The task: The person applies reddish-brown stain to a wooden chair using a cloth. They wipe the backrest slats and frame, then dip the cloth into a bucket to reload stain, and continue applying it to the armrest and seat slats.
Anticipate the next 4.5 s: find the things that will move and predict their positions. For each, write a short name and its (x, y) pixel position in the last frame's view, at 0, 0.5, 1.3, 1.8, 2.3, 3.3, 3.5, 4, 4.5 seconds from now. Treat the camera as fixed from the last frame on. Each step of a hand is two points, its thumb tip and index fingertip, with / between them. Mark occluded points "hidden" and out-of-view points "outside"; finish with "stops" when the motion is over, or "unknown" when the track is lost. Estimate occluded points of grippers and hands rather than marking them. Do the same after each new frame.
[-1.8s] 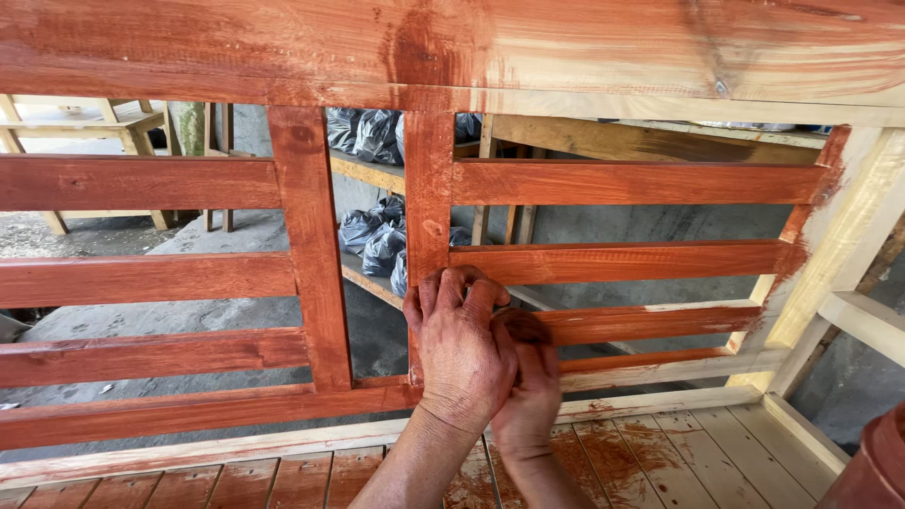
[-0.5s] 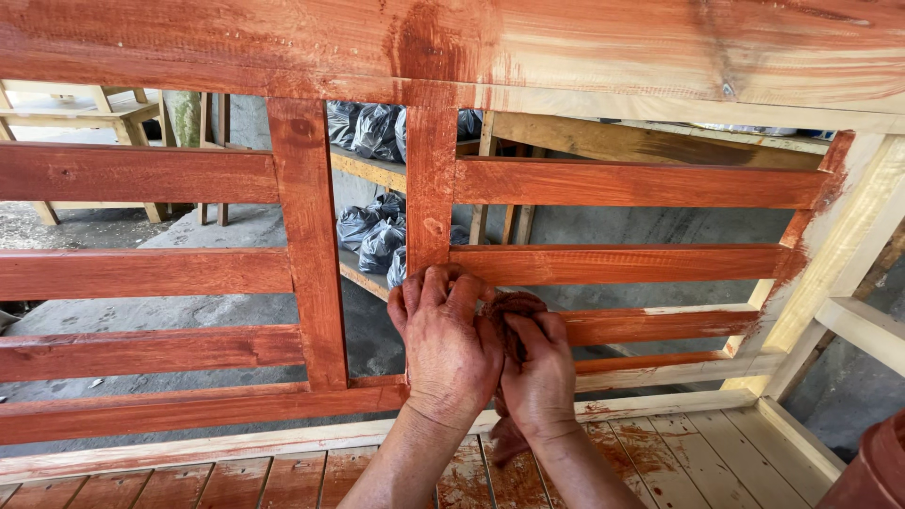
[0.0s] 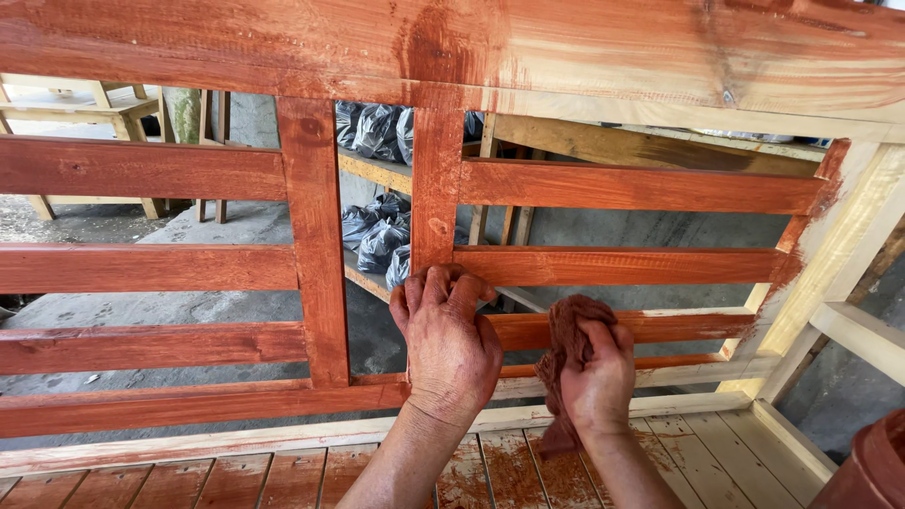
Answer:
reddish-brown stained cloth: (564, 346) (614, 346) (601, 334) (601, 338) (601, 342) (532, 351) (482, 359) (549, 348) (661, 367)
left hand: (473, 323)/(486, 297) (459, 316)/(474, 286) (466, 315)/(481, 286) (450, 314)/(461, 289) (440, 315)/(456, 287) (459, 313)/(474, 285) (449, 312)/(464, 285) (468, 325)/(480, 298) (491, 329)/(507, 302)
right hand: (570, 344)/(574, 320) (620, 332)/(628, 315) (592, 338)/(597, 317) (430, 379)/(438, 340) (611, 336)/(615, 325) (524, 389)/(526, 358) (465, 397)/(464, 363) (554, 363)/(552, 344) (736, 340)/(732, 330)

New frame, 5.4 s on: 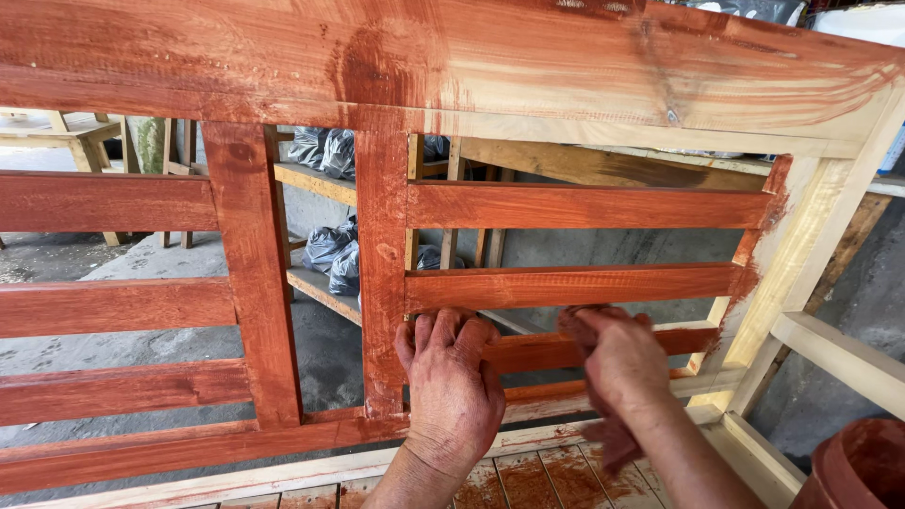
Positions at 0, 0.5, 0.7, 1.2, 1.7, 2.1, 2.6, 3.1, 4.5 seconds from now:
reddish-brown stained cloth: (611, 424) (699, 395) (692, 394) (687, 400) (588, 404) (697, 392) (697, 384) (545, 425) hidden
left hand: (479, 371)/(490, 339) (497, 374)/(510, 340) (504, 374)/(519, 340) (503, 369)/(516, 337) (492, 373)/(506, 344) (480, 379)/(493, 347) (481, 369)/(495, 337) (409, 348)/(429, 322) (444, 359)/(459, 336)
right hand: (599, 351)/(585, 314) (689, 329)/(692, 306) (682, 335)/(678, 309) (655, 315)/(664, 309) (586, 357)/(579, 314) (701, 338)/(701, 311) (690, 332)/(677, 299) (535, 351)/(521, 318) (426, 426)/(434, 384)

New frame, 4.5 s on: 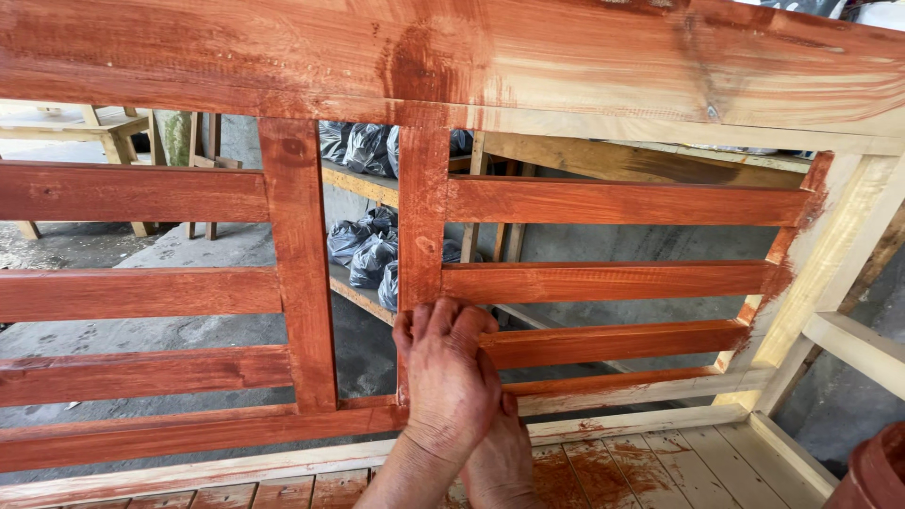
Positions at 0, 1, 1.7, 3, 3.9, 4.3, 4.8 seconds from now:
reddish-brown stained cloth: hidden (701, 433) (556, 401) (633, 460) (651, 439) (629, 416) outside
red-stained plastic bucket: (877, 472) (877, 472) (877, 472) (877, 472) (877, 472) (809, 494) outside
left hand: (471, 351)/(486, 328) (507, 380)/(527, 354) (541, 388)/(551, 368) (625, 399)/(614, 391) (693, 365)/(674, 351) (638, 321)/(647, 337) (663, 336)/(667, 352)
right hand: (448, 416)/(456, 376) (687, 375)/(698, 355) (540, 382)/(549, 372) (668, 382)/(647, 360) (693, 303)/(686, 292) (695, 401)/(671, 371) (682, 398)/(680, 387)

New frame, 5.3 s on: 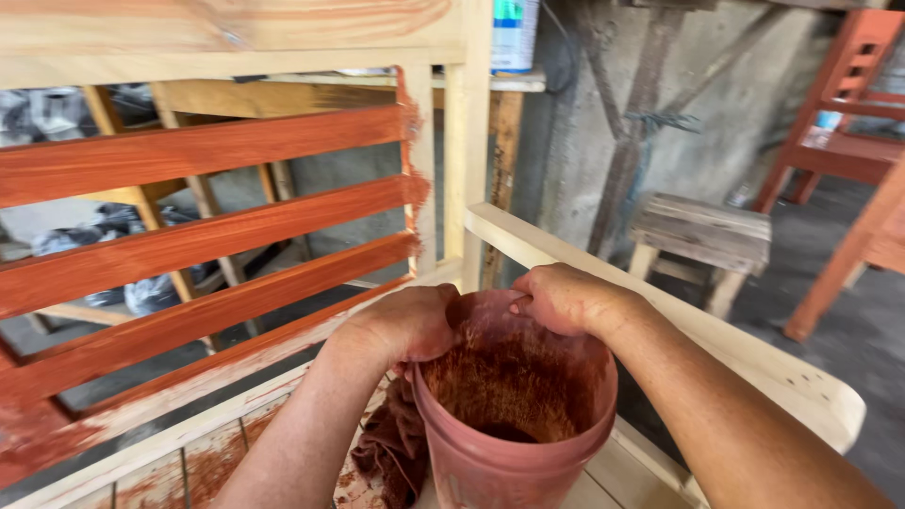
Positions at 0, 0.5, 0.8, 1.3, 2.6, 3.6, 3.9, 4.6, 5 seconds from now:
reddish-brown stained cloth: (396, 445) (396, 445) (396, 445) (396, 445) (396, 445) (396, 445) (396, 445) (399, 409) (465, 359)
red-stained plastic bucket: (515, 403) (650, 485) outside outside outside outside outside hidden hidden
left hand: (459, 332)/(456, 319) (544, 346)/(574, 333) (710, 421)/(728, 397) outside/(840, 508) outside outside (607, 461)/(621, 410) (462, 401)/(445, 386) (453, 331)/(442, 345)
right hand: (511, 307)/(513, 296) (666, 351)/(663, 342) (855, 443)/(850, 425) outside outside outside (617, 457)/(627, 436) (526, 324)/(521, 269) (494, 279)/(495, 228)

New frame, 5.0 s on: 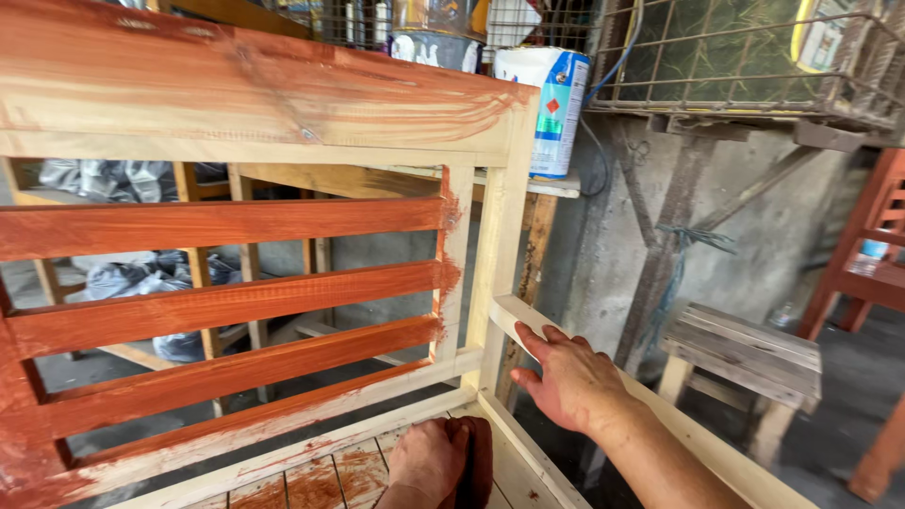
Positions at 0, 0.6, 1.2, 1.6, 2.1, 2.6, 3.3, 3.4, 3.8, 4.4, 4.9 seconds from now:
reddish-brown stained cloth: (472, 460) (432, 295) (374, 304) (380, 299) (375, 299) (403, 310) (398, 369) (393, 373) (429, 376) (453, 445) (454, 444)
left hand: (463, 423)/(449, 437) (452, 294)/(425, 269) (437, 265)/(415, 255) (434, 268)/(416, 253) (434, 270)/(419, 251) (434, 274)/(425, 267) (450, 322)/(420, 317) (442, 318)/(417, 316) (437, 398)/(455, 386) (432, 425)/(422, 423) (439, 437)/(427, 433)
right hand: (513, 373)/(519, 320) (528, 350)/(515, 331) (517, 347)/(512, 334) (499, 342)/(498, 321) (431, 350)/(441, 298) (462, 334)/(446, 281) (466, 336)/(448, 285) (467, 336)/(447, 285) (469, 335)/(448, 284) (467, 325)/(454, 277) (461, 323)/(450, 275)

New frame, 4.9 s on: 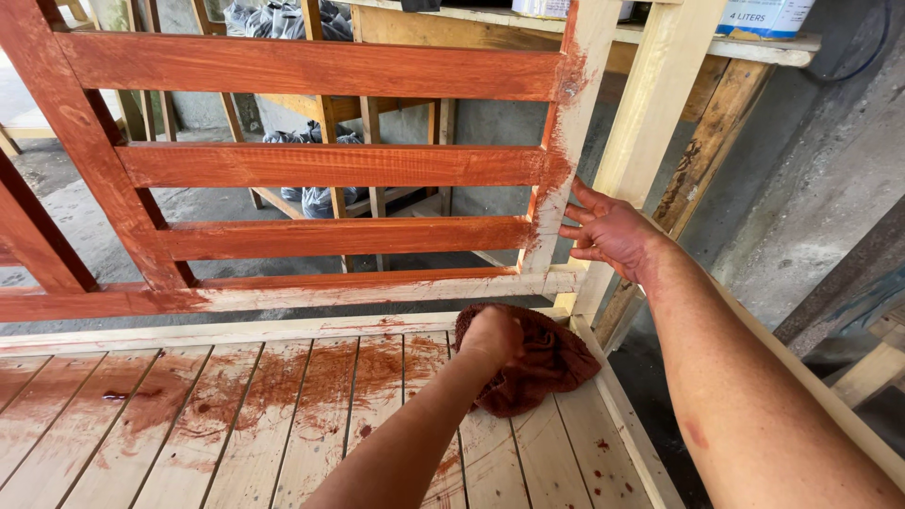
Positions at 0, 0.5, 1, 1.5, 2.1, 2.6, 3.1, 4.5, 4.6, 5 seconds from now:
reddish-brown stained cloth: (534, 361) (530, 358) (524, 297) (539, 306) (539, 316) (516, 332) (505, 335) (476, 323) stops
left hand: (525, 347)/(514, 339) (550, 340)/(542, 331) (558, 275)/(540, 255) (558, 245)/(527, 207) (562, 235)/(527, 198) (540, 243)/(516, 215) (523, 238)/(518, 241) (478, 262)/(475, 253) (484, 261)/(477, 249) (472, 268)/(483, 259)
right hand: (575, 238)/(576, 180) (575, 242)/(574, 185) (565, 247)/(565, 187) (570, 251)/(569, 193) (573, 252)/(572, 191) (582, 257)/(574, 187) stops

